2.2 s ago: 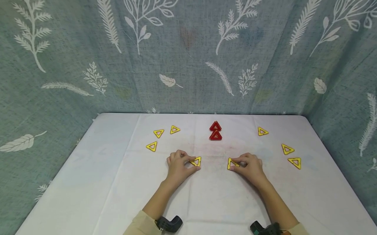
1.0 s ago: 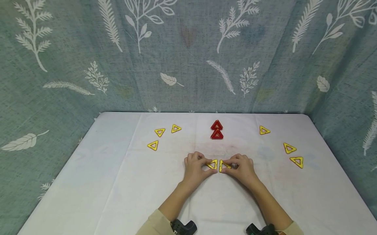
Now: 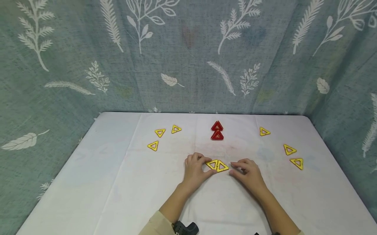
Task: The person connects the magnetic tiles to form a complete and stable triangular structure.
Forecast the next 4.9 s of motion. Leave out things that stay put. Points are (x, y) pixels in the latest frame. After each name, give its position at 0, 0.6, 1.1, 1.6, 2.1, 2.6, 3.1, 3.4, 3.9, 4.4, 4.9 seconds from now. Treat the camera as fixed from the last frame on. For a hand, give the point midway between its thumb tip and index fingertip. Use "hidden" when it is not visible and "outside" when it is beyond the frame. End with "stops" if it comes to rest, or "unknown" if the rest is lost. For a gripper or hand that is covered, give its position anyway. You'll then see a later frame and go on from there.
yellow triangular magnetic tile: (298, 163) (298, 163) (298, 163) (293, 163) (282, 163) (274, 164) (260, 164) (254, 165) (247, 167) (239, 166) (233, 167)
right hand: (223, 167) (257, 164) (291, 161) (288, 160) (276, 162) (266, 162) (252, 163) (245, 164) (238, 166) (230, 166) (224, 167)

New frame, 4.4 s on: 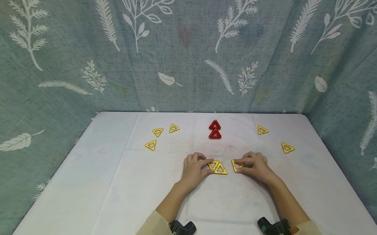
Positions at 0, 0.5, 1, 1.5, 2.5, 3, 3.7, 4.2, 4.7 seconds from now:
yellow triangular magnetic tile: (237, 166) (231, 166) (229, 167) (228, 165) (226, 163) stops
yellow triangular magnetic tile: (287, 148) (287, 148) (287, 148) (287, 148) (287, 148) (287, 148) (285, 150) (281, 154) (276, 160)
right hand: (228, 166) (222, 167) (220, 167) (222, 162) (261, 154) (278, 147) (277, 149) (272, 154) (266, 159)

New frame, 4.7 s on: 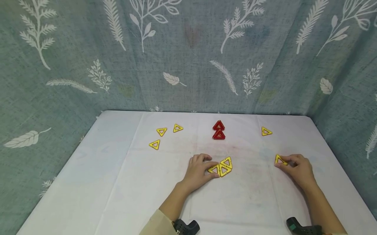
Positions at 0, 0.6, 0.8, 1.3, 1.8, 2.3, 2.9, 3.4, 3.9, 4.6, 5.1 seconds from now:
yellow triangular magnetic tile: (215, 170) (216, 169) (217, 169) (217, 169) (219, 169) (219, 169) (219, 170) (219, 169) (219, 180) stops
yellow triangular magnetic tile: (227, 163) (226, 160) (225, 159) (226, 158) (226, 158) (226, 158) (224, 158) (224, 158) (220, 165) stops
yellow triangular magnetic tile: (280, 161) (273, 165) (272, 166) (263, 168) (247, 171) (237, 172) (234, 171) (234, 170) (233, 175) stops
right hand: (270, 160) (265, 164) (263, 165) (256, 167) (239, 171) (229, 171) (227, 171) (227, 170) (226, 174) stops

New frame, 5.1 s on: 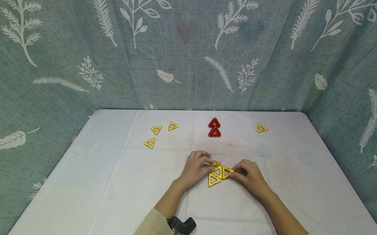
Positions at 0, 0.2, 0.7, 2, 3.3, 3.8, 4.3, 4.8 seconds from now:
yellow triangular magnetic tile: (213, 180) (212, 180) (216, 182) (224, 183) (225, 175) (223, 174) stops
yellow triangular magnetic tile: (215, 164) (215, 165) (217, 169) (219, 171) (218, 174) (218, 173) stops
yellow triangular magnetic tile: (227, 172) (225, 172) (222, 169) stops
left hand: (206, 166) (207, 167) (208, 169) (210, 169) stops
right hand: (224, 174) (222, 172) (214, 170) (214, 179) (218, 174) (215, 174) (215, 174) (217, 171)

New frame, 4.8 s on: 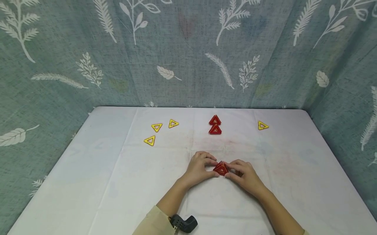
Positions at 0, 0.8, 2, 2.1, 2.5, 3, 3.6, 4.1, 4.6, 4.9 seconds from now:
yellow triangular magnetic tile: (224, 169) (217, 156) (217, 140) stops
yellow triangular magnetic tile: (221, 171) (215, 157) (216, 141) stops
yellow triangular magnetic tile: (220, 169) (214, 156) (215, 140) stops
yellow triangular magnetic tile: (222, 166) (216, 154) (218, 139) stops
left hand: (211, 169) (205, 158) (205, 141) (203, 142) (196, 148) (176, 153) (145, 152) (141, 140) (145, 142) (145, 143)
right hand: (218, 169) (212, 157) (214, 140) (216, 140) (235, 139) (249, 138) (257, 132) (259, 127) (255, 125) (256, 128)

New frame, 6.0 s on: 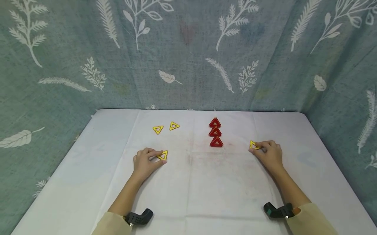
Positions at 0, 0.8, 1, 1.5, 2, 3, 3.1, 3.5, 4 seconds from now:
yellow triangular magnetic tile: (163, 156) (175, 163) (183, 165) (198, 170) (209, 173) (214, 174) stops
yellow triangular magnetic tile: (254, 146) (240, 162) (236, 164) (226, 170) (223, 172) stops
left hand: (157, 156) (170, 163) (177, 166) (193, 170) (203, 172) (198, 168) (191, 166) (171, 162) (156, 149)
right hand: (245, 147) (231, 163) (226, 165) (217, 171) (213, 175) stops

